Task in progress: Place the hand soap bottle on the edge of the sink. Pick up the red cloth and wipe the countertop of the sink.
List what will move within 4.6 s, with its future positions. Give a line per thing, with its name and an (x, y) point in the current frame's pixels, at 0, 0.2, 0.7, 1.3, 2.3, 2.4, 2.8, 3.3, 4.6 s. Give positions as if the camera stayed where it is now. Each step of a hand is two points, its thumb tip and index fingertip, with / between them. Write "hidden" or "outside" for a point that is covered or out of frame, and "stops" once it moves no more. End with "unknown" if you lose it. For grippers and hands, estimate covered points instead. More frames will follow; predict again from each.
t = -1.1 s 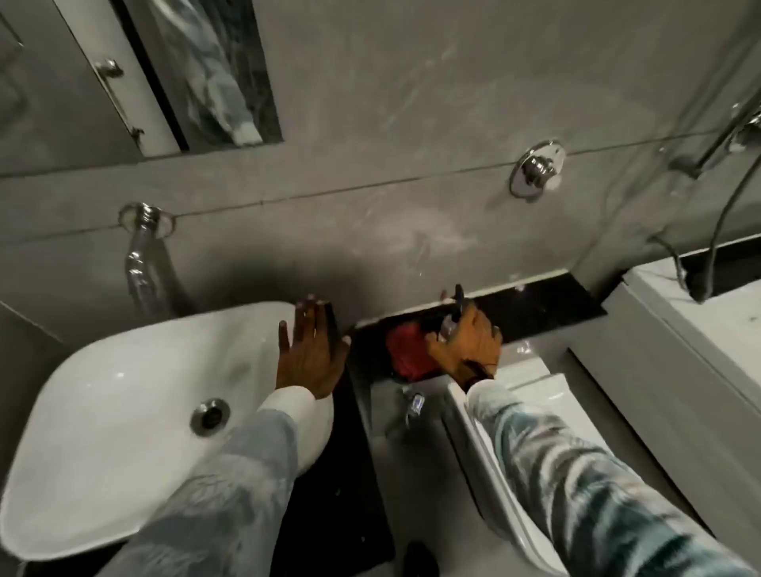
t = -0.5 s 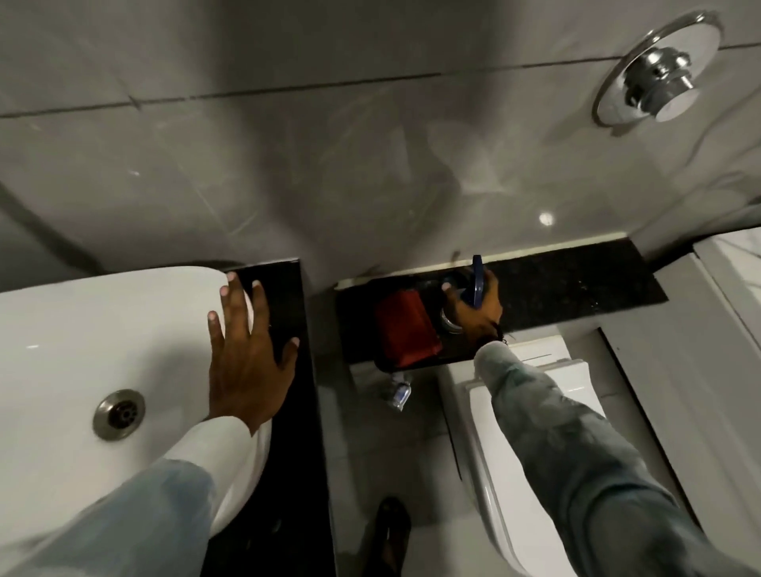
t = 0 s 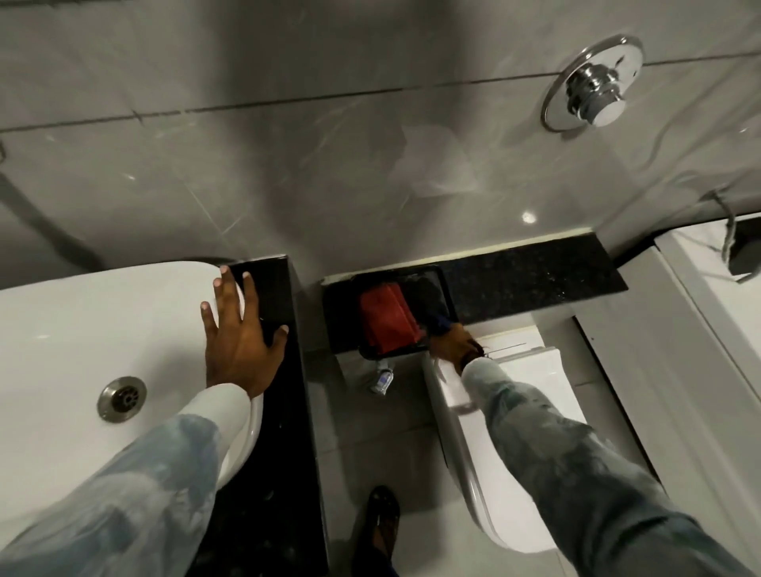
clear spray bottle with blue nozzle: (447, 359) (432, 375) (435, 332) (439, 298) stops
folded red cloth: (389, 318) (389, 318) (389, 318) (389, 318) (388, 317) (388, 316) (380, 353) (313, 542) (220, 560)
left hand: (284, 324)/(244, 276) (285, 323)/(242, 276) (287, 323)/(243, 275) (284, 326)/(243, 274) (378, 302)/(374, 302) (375, 300)/(373, 301) (358, 332)/(356, 319) (285, 505)/(299, 483) (249, 571)/(215, 524)
right hand: (430, 337)/(436, 335) (416, 344)/(429, 345) (429, 309)/(437, 301) (427, 293)/(459, 284) (394, 329)/(404, 330) (391, 329)/(401, 329) (380, 376)/(388, 375) (304, 570)/(319, 573) (107, 477)/(128, 398)

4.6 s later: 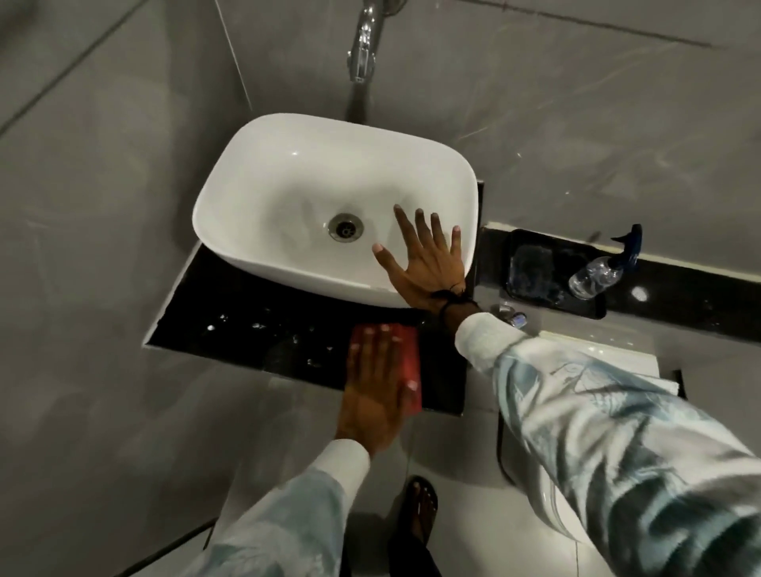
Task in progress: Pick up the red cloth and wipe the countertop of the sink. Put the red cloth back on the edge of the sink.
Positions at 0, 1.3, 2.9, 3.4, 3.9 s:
folded red cloth: (390, 363) (205, 331) (418, 419) (575, 319) (553, 271)
left hand: (409, 380)/(393, 337) (224, 345)/(191, 326) (390, 437)/(385, 419) (562, 305)/(553, 283) (554, 250)/(559, 251)
right hand: (379, 246)/(399, 206) (366, 249)/(399, 214) (444, 426)/(456, 416) (611, 332)/(607, 333) (547, 296)/(553, 296)

